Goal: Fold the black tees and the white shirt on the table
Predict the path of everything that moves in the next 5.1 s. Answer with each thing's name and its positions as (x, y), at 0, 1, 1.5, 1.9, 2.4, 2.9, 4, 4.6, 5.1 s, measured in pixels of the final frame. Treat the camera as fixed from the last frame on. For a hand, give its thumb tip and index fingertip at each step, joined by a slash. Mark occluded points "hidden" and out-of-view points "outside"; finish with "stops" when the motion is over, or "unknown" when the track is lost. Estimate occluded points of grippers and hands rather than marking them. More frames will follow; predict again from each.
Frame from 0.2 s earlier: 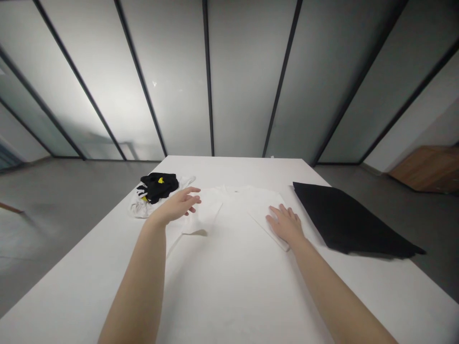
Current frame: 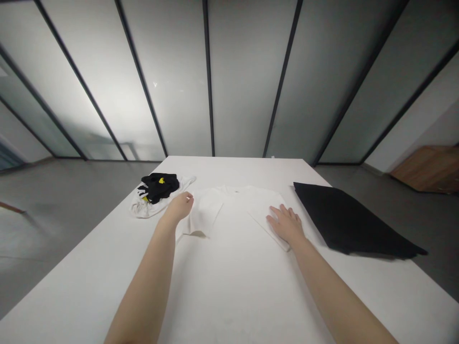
white T-shirt: (233, 251) (236, 251) (235, 251) (234, 251) (232, 252) (235, 253) (241, 218) stops
left hand: (192, 201)/(193, 200) (186, 205)/(188, 202) (191, 205)/(190, 204) (190, 206)/(191, 202) (192, 207)/(198, 200) (204, 204)/(196, 195) (203, 200)/(204, 195) (220, 195)/(217, 188) (209, 198)/(205, 192)
right hand: (269, 217)/(271, 208) (218, 204)/(221, 204) (217, 204)/(221, 194) (222, 204)/(221, 196) (202, 217)/(205, 204) (204, 219)/(215, 205) (246, 201)/(245, 197) (248, 199)/(250, 190) (262, 202)/(262, 195)

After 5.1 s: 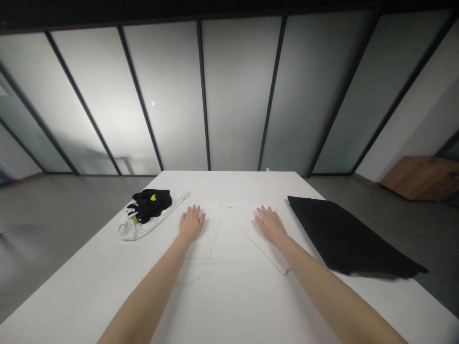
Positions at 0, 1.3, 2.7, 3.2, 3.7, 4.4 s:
left hand: (203, 215)/(199, 209) (208, 220)/(201, 210) (215, 231)/(206, 218) (204, 233)/(201, 222) (233, 273)/(228, 250) (237, 316)/(235, 275)

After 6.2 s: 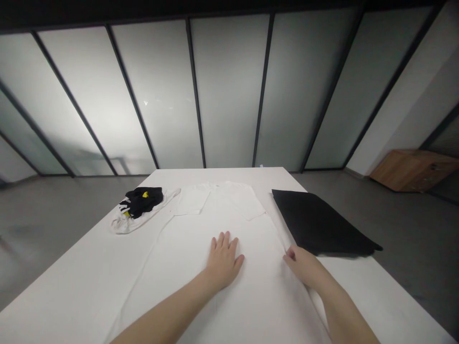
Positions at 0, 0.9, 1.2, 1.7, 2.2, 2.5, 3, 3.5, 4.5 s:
white T-shirt: (219, 230) (218, 230) (215, 229) (209, 229) (205, 235) (206, 236) (204, 236) (205, 235) (199, 226)
left hand: (243, 256)/(237, 239) (268, 216)/(262, 213) (272, 214)/(263, 209) (250, 199)/(252, 203) (224, 206)/(220, 203) (223, 208)/(223, 202) (219, 209)/(223, 208) (218, 210)/(223, 208) (234, 212)/(229, 203)
right hand: (287, 257)/(288, 261) (278, 278)/(264, 251) (278, 288)/(265, 262) (276, 302)/(256, 285) (253, 331)/(240, 325) (240, 338)/(222, 331) outside (226, 298)/(218, 297) outside/(201, 329)

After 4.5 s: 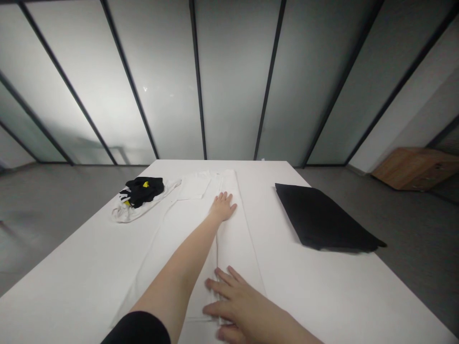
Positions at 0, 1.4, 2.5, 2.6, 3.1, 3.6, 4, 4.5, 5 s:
left hand: (235, 205)/(231, 196) (223, 201)/(223, 196) (228, 317)/(227, 307) (223, 311)/(224, 307) (223, 304)/(223, 303) (226, 279)/(226, 273) (229, 308)/(220, 305) (231, 319)/(233, 311) (233, 322)/(233, 316)
right hand: outside/(203, 317) (227, 308)/(222, 301) (269, 305)/(256, 298) (272, 301)/(259, 300) (274, 299)/(261, 300) (253, 281)/(238, 275) (253, 303)/(258, 307) (234, 280)/(227, 270) (219, 231)/(222, 217)

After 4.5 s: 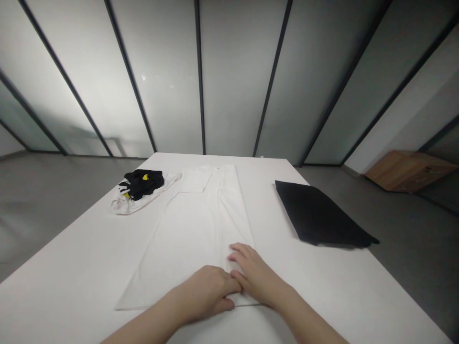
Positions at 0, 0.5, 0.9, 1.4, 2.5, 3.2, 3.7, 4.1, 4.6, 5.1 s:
white T-shirt: (203, 211) (202, 212) (204, 212) (203, 212) (205, 219) (202, 232) (199, 240) stops
left hand: (232, 308)/(233, 301) (233, 310)/(233, 305) (232, 312)/(233, 306) (234, 312)/(236, 302) (237, 320)/(237, 313) (246, 255)/(244, 254) (254, 299)/(251, 268) (244, 242)/(244, 243) (246, 249)/(244, 239) (252, 251)/(243, 231)
right hand: (235, 272)/(228, 262) (219, 226)/(223, 212) (218, 204)/(221, 195) (220, 208)/(224, 197) (222, 207)/(224, 199) (227, 215)/(228, 204) (226, 224)/(229, 210) (229, 208)/(230, 199) (229, 195)/(229, 189) (232, 197)/(233, 189)

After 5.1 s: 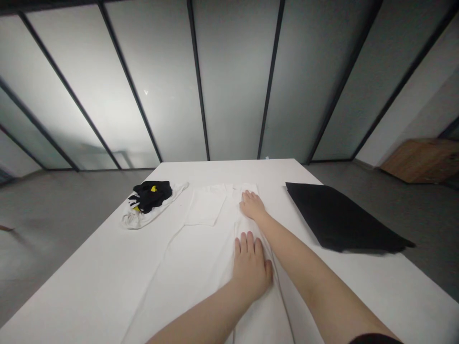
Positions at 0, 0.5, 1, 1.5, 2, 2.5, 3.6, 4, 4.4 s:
white T-shirt: (215, 249) (215, 248) (216, 248) (215, 248) (215, 249) (215, 249) (216, 250) (226, 243) (234, 241)
left hand: (269, 262)/(258, 240) (271, 263)/(258, 240) (272, 264)/(259, 240) (273, 261)/(259, 240) (272, 263)/(260, 240) (273, 262)/(259, 240) (274, 262)/(261, 241) (274, 243)/(262, 225) (236, 226)/(230, 217)
right hand: (242, 203)/(242, 195) (239, 196)/(243, 187) (241, 190)/(244, 184) (245, 197)/(244, 197) (237, 197)/(240, 188) (244, 195)/(244, 191) (261, 226)/(258, 221) (265, 205)/(262, 203) (265, 204)/(265, 198)

